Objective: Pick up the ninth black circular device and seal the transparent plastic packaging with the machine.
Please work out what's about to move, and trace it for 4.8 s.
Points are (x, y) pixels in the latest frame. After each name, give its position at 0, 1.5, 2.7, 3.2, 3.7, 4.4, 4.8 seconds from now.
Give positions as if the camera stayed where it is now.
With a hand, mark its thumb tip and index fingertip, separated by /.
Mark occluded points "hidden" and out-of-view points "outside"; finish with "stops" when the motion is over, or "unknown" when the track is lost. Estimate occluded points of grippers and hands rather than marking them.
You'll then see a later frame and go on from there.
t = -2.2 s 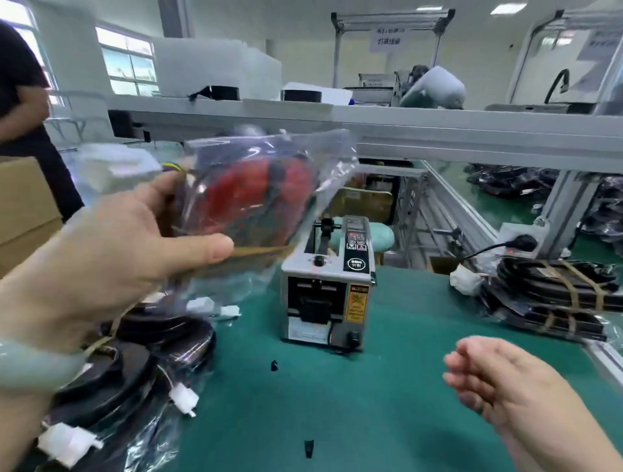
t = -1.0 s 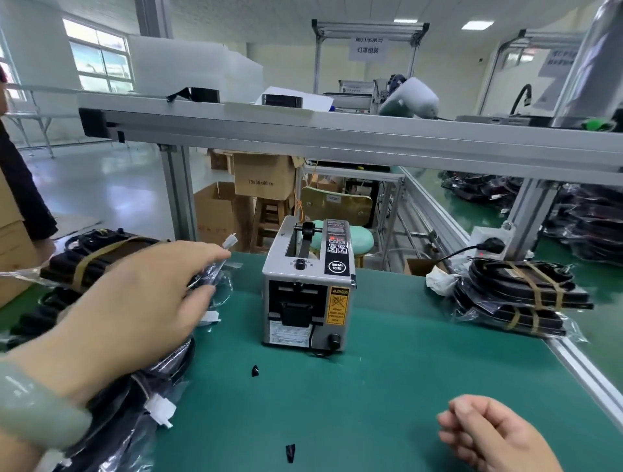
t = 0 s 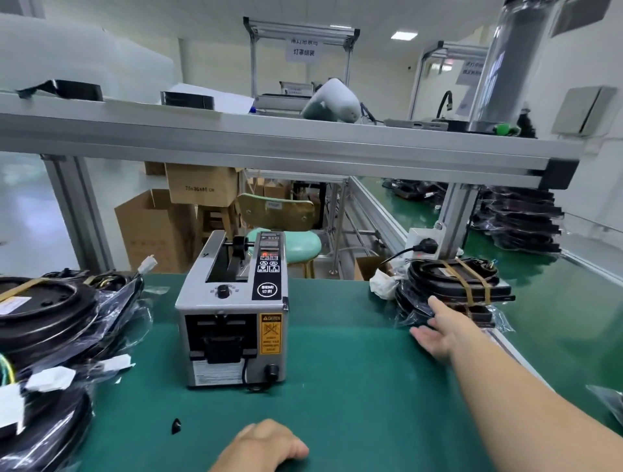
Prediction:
black oval lamp with red lens in clear plastic: (458, 282) (405, 408) (354, 424) (366, 428) (360, 427) (367, 393) (366, 392)
left hand: (309, 445)/(309, 415) (303, 470)/(304, 453) (329, 322)/(329, 322) (403, 397)/(377, 368) (324, 360)/(341, 342) (204, 354)/(211, 351) (218, 343)/(231, 344)
right hand: (421, 297)/(418, 311) (408, 372)/(469, 349) (358, 453)/(390, 325) outside/(396, 345) (361, 457)/(377, 377) (366, 427)/(375, 370) (371, 435)/(373, 370)

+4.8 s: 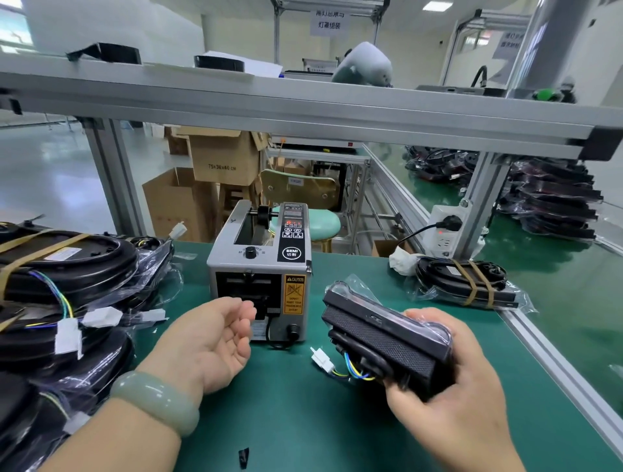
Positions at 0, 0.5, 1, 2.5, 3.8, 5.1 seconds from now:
left hand: (245, 300)/(257, 302) (249, 290)/(252, 293) (249, 283)/(250, 290) (354, 314)/(366, 336) (356, 308)/(363, 340) (380, 312)/(352, 302)
right hand: (389, 384)/(395, 321) (387, 385)/(397, 325) (386, 384)/(395, 323) (384, 385)/(390, 320) (383, 385)/(390, 316) (385, 390)/(397, 308)

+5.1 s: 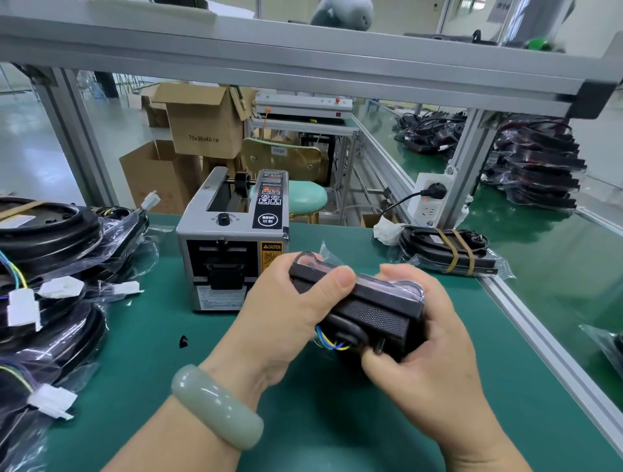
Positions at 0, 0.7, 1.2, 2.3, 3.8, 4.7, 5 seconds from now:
black oval lamp with red lens in clear plastic: (358, 308) (352, 334) (346, 340) (346, 342) (341, 340) stops
left hand: (354, 274)/(328, 268) (302, 286)/(301, 268) (277, 307)/(314, 297) (224, 270)/(229, 268) (283, 298)/(292, 311) (290, 300)/(301, 318) (287, 297)/(303, 310)
right hand: (359, 352)/(371, 270) (362, 368)/(353, 309) (355, 376)/(348, 316) (356, 380)/(345, 324) (351, 380)/(345, 325) stops

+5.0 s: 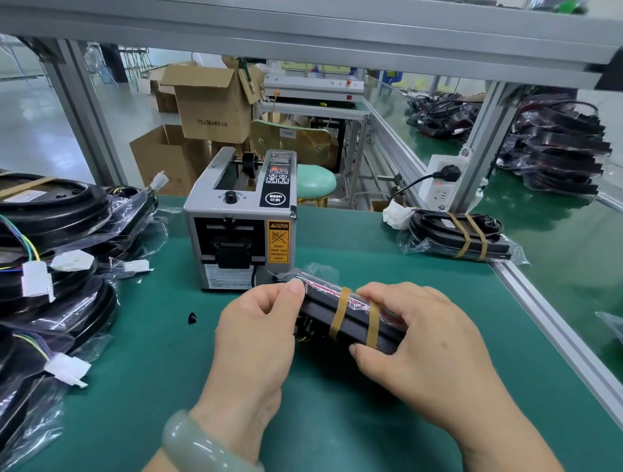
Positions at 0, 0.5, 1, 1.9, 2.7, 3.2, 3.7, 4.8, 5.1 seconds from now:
black oval lamp with red lens in clear plastic: (349, 315) (348, 314) (348, 313) (349, 314) (350, 314) (343, 314) (339, 313) (329, 314) (329, 316)
left hand: (294, 275)/(309, 288) (294, 272)/(305, 290) (299, 271)/(305, 289) (314, 274)/(310, 266) (350, 335)/(324, 238) (297, 329)/(318, 277) (306, 325)/(312, 250) (230, 239)/(229, 241) (225, 237)/(228, 242)
right hand: (355, 354)/(353, 303) (355, 353)/(353, 305) (354, 352)/(352, 302) (353, 351)/(352, 308) (354, 357)/(352, 292) (372, 355)/(365, 298) (392, 275)/(374, 295) (399, 273)/(380, 296) (397, 273)/(379, 299)

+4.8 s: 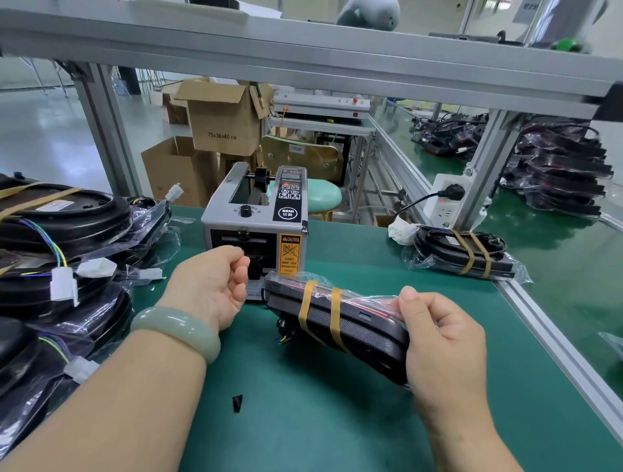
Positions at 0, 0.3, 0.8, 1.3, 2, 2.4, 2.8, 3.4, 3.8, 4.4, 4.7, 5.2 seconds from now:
black oval lamp with red lens in clear plastic: (339, 326) (338, 328) (341, 324) (340, 324) (340, 323) (340, 324) (339, 325) (338, 323) (357, 336) (354, 327) (377, 319) (367, 317)
left hand: (243, 251)/(243, 253) (238, 248)/(241, 253) (300, 289)/(312, 293) (340, 306)/(351, 311) (342, 306)/(354, 318) (340, 307)/(350, 316) (349, 315)/(352, 313) (355, 303)/(309, 272) (377, 340)/(378, 309) (317, 318)/(322, 287) (309, 280)/(310, 269) (246, 256)/(251, 254)
right hand: (407, 288)/(388, 310) (405, 288)/(387, 313) (407, 289)/(390, 307) (399, 289)/(382, 305) (397, 290)/(377, 314) (397, 289)/(377, 312) (396, 291)/(377, 318) (398, 292)/(373, 314) (403, 289)/(382, 312) (387, 361)/(388, 277) (358, 351)/(388, 271) (425, 289)/(384, 266)

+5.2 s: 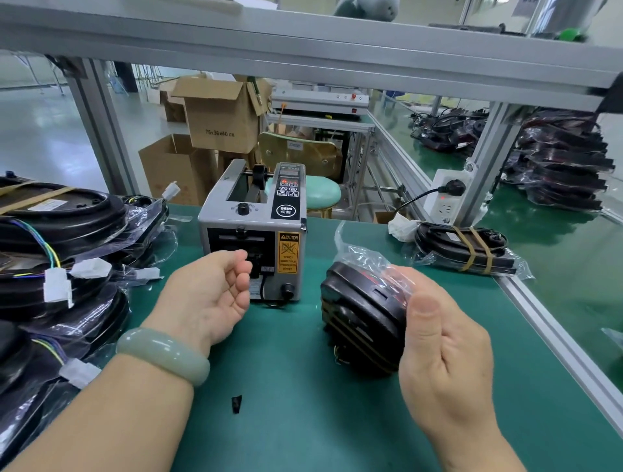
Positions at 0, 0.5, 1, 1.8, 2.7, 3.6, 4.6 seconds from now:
black oval lamp with red lens in clear plastic: (368, 316) (368, 317) (368, 317) (367, 318) (354, 316) (351, 320) (350, 319)
left hand: (244, 255)/(249, 252) (242, 252)/(245, 252) (243, 250)/(244, 245) (274, 266)/(268, 276) (340, 290)/(363, 301) (343, 299)/(344, 300) (340, 300)/(347, 308)
right hand: (428, 287)/(385, 264) (432, 283)/(382, 271) (433, 283)/(385, 268) (440, 283)/(384, 275) (404, 297)/(361, 280) (400, 297)/(354, 283) (398, 299)/(356, 284)

